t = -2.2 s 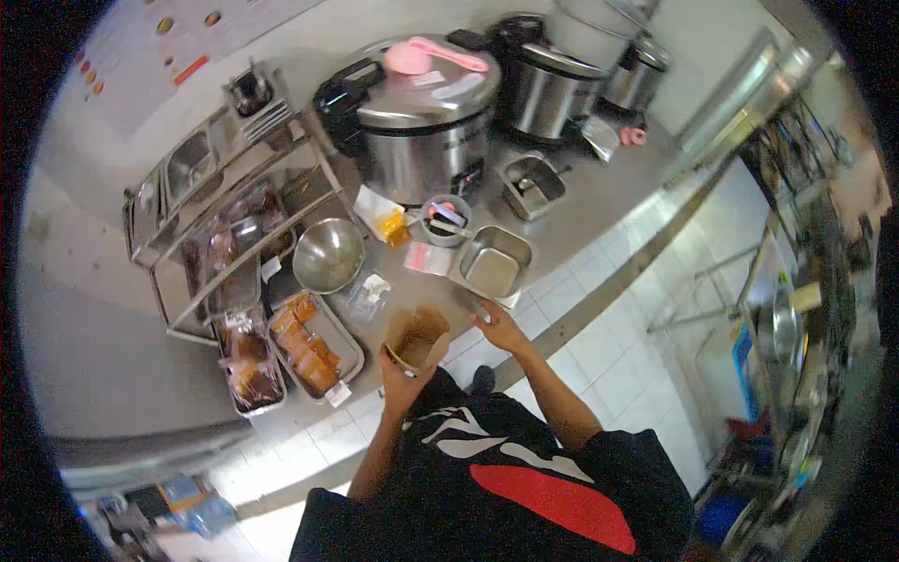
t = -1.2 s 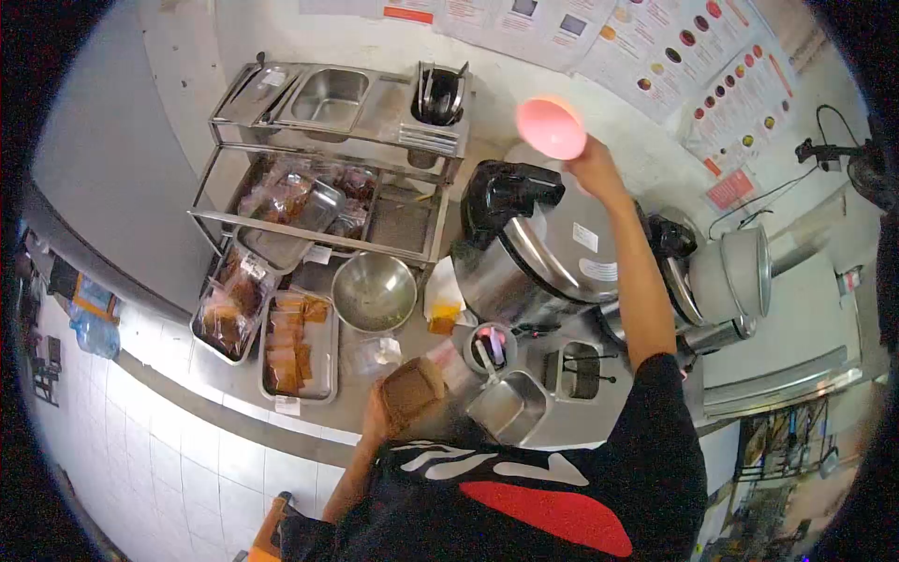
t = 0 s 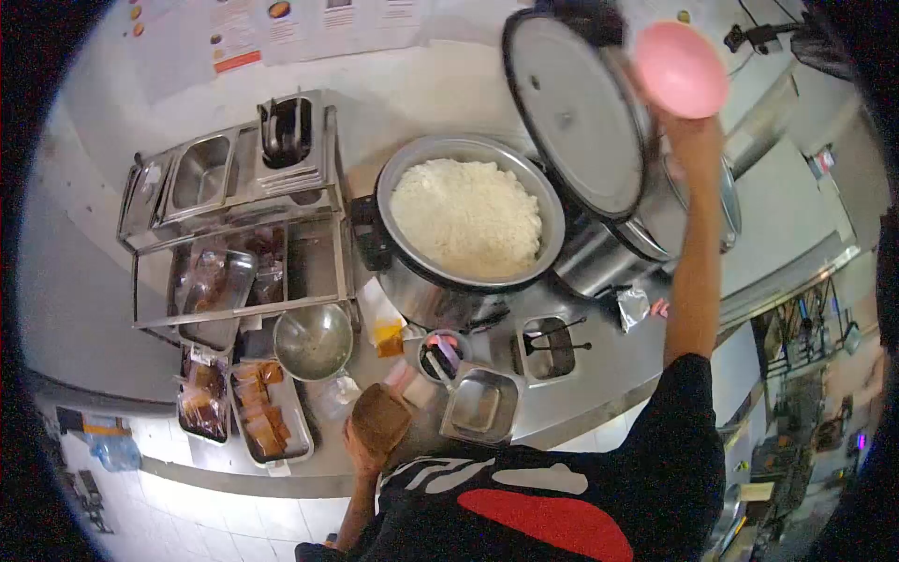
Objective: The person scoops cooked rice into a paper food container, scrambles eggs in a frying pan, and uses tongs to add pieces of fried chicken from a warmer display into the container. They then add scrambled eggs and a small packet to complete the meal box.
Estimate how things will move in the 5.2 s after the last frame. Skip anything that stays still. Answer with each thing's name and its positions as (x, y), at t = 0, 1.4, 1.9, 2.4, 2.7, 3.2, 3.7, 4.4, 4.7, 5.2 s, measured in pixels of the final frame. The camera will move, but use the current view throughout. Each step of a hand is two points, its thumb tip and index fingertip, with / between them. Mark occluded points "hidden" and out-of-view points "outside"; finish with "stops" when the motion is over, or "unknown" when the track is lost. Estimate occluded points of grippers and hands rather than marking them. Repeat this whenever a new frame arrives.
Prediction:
brown paper food container: (381, 417) (384, 415) (383, 412) (379, 413) (375, 413) (368, 408) (356, 406) (356, 375) (362, 346) (381, 332)
pink plastic rice scoop: (683, 84) (455, 34) (669, 76) (723, 92) (741, 106) (527, 178) (488, 236) (464, 260) (487, 219) (488, 217)
large rice cooker lid: (579, 112) (516, 167) (596, 113) (623, 118) stops
left hand: (394, 439)/(360, 412) (388, 440)/(351, 417) (396, 435)/(357, 413) (393, 437)/(352, 416) (397, 431)/(358, 397) (378, 436)/(339, 404) (327, 434)/(335, 408) (315, 390)/(342, 366) (315, 362)/(342, 334) (329, 352)/(361, 321)
right hand: (655, 105)/(670, 101) (443, 68)/(456, 68) (661, 93)/(682, 83) (703, 104)/(712, 103) (732, 120)/(744, 125) (558, 184)/(560, 179) (517, 238)/(521, 236) (488, 258)/(490, 252) (512, 227)/(516, 235) (524, 233)/(518, 236)

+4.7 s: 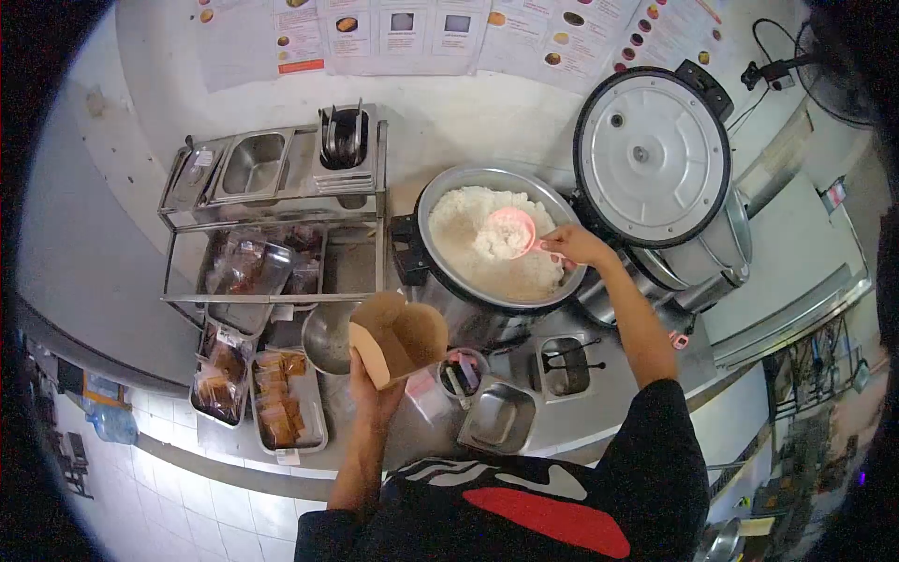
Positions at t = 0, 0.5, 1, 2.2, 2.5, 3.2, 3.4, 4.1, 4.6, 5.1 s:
brown paper food container: (398, 339) (417, 327) (396, 352) (403, 343) (424, 328) (406, 356) (413, 367) (409, 358) (383, 353) (416, 368)
pink plastic rice scoop: (520, 237) (525, 234) (476, 218) (516, 246) (550, 217) (430, 352) (429, 344) (446, 342) (523, 222) (464, 311)
left hand: (350, 348)/(379, 326) (366, 339)/(400, 315) (355, 361)/(389, 336) (356, 353)/(389, 331) (377, 338)/(409, 315) (374, 362)/(408, 338) (368, 365)/(405, 340) (372, 359)/(402, 338) (364, 354)/(400, 328) (366, 361)/(398, 338)
right hand: (542, 245)/(545, 254) (556, 245)/(549, 248) (525, 223)/(518, 205) (541, 250)/(541, 253) (573, 226)/(566, 227) (479, 352)/(470, 327) (484, 344)/(471, 314) (484, 341)/(480, 334) (553, 238)/(552, 228) (515, 312)/(503, 287)

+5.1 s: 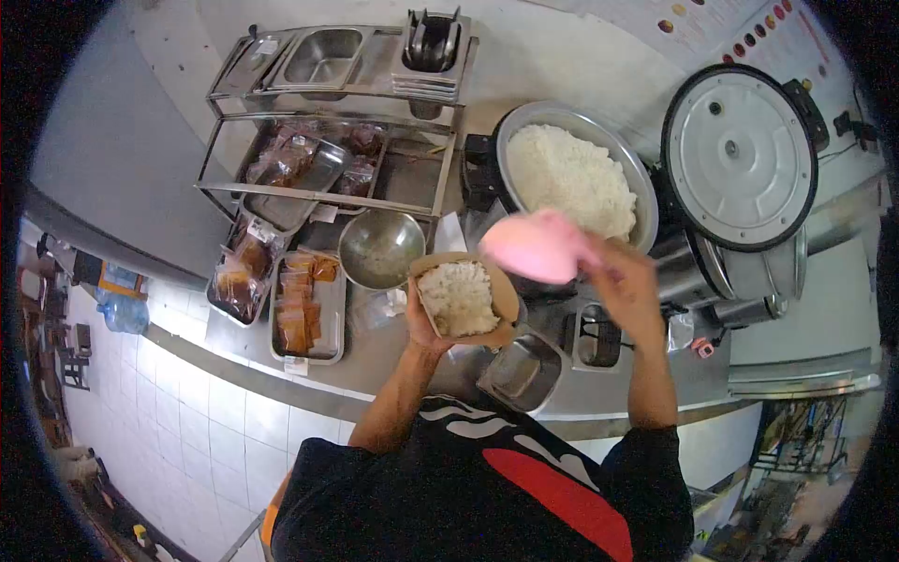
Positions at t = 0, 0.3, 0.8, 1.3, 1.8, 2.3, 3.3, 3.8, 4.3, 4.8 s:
brown paper food container: (462, 298) (457, 300) (472, 311) (467, 296) (416, 326) (392, 342) (411, 374) hidden hidden hidden
pink plastic rice scoop: (545, 247) (513, 292) (497, 326) (622, 183) (831, 169) (569, 189) (633, 332) hidden hidden hidden
large rice cooker lid: (739, 156) (739, 156) (739, 156) (739, 156) (741, 157) (592, 170) (582, 342) hidden hidden hidden
left hand: (410, 280)/(450, 261) (409, 280)/(445, 265) (427, 290)/(464, 283) (421, 286)/(456, 273) (373, 313)/(408, 294) (342, 332)/(376, 308) (391, 398)/(371, 392) (449, 558)/(460, 546) outside outside
right hand: (590, 265)/(586, 234) (568, 304)/(560, 271) (536, 321)/(524, 307) (642, 214)/(641, 196) (806, 190)/(817, 207) (613, 225)/(631, 190) (439, 422)/(433, 408) outside outside outside

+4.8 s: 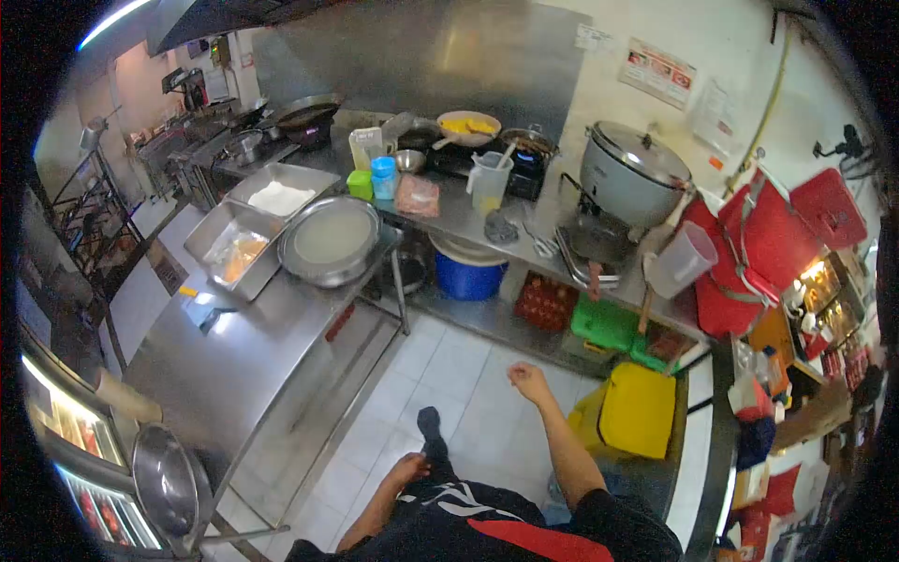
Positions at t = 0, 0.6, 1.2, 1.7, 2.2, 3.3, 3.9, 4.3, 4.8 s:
slotted spatula: hidden (466, 110) (475, 116) (471, 115) (471, 110) (458, 98) (470, 88) (478, 111) (461, 95)
left hand: (424, 454)/(425, 457) (435, 239)/(440, 244) (427, 152)/(428, 155) (449, 142)/(454, 147) stops
right hand: (508, 372)/(509, 373) (503, 153)/(508, 151) (490, 128)/(493, 130) (491, 128)/(496, 130) (484, 123)/(489, 125) (487, 107)/(482, 108) (493, 99)/(499, 99) (495, 121)/(498, 123) (492, 105)/(496, 107)

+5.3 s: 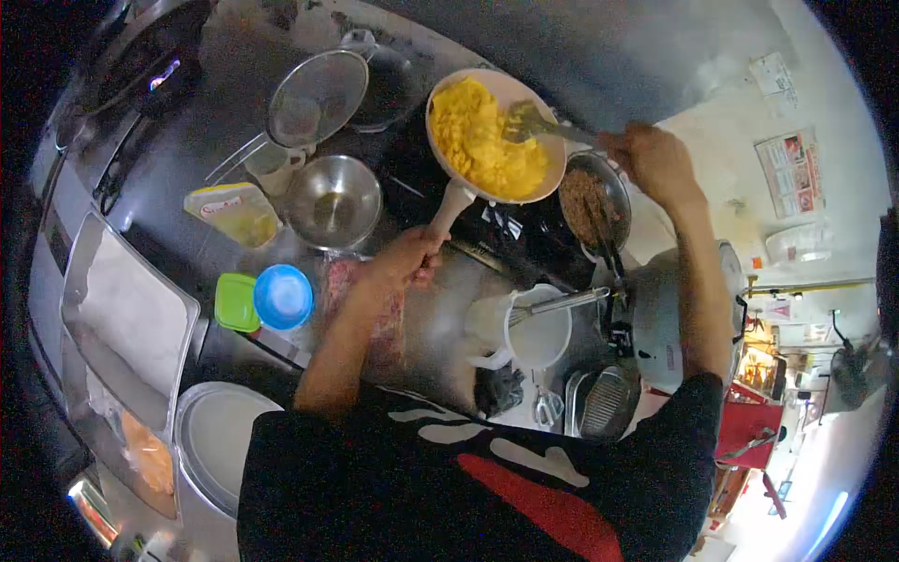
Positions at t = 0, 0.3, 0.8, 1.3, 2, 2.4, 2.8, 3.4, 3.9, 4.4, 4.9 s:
beige frying pan with scrambled eggs: (496, 136) (493, 135) (496, 138) (501, 136) (499, 135) (500, 129) (493, 120) stops
slotted spatula: (559, 131) (472, 133) (550, 147) (554, 162) (529, 160) (563, 164) (532, 140) (515, 175) (567, 121) (512, 87) (541, 144)
left hand: (441, 235)/(445, 239) (439, 232)/(445, 239) (435, 233)/(440, 238) (442, 236)/(447, 241) (426, 221)/(430, 227) (437, 232)/(436, 238) (422, 216)/(427, 221) (423, 211)/(427, 216) (422, 214)/(426, 219) (425, 218)/(426, 229) (420, 214)/(425, 220)
right hand: (619, 153)/(610, 140) (497, 139)/(498, 134) (589, 173)/(587, 165) (615, 183)/(619, 187) (574, 189)/(578, 188) (597, 171)/(601, 184) (555, 159)/(561, 160) (562, 204)/(550, 192) (602, 134)/(607, 141) (560, 99)/(544, 92) (605, 168)/(594, 158)

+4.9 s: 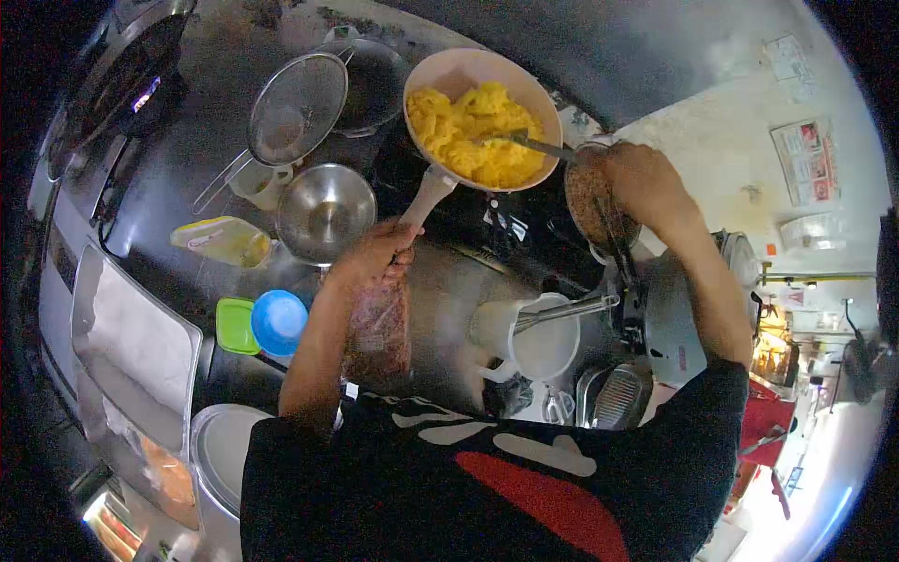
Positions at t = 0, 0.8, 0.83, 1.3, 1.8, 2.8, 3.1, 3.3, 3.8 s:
slotted spatula: (541, 146) (571, 142) (572, 148) (535, 129) (539, 132) (531, 130) (531, 140) (542, 108) (451, 136)
right hand: (614, 172)/(601, 160) (606, 141)/(617, 145) (607, 147)/(614, 151) (557, 147)/(566, 152) (590, 159)/(580, 142) (602, 154)/(605, 155) (581, 161)/(589, 163) (602, 144)/(603, 138) (495, 150)/(491, 140)

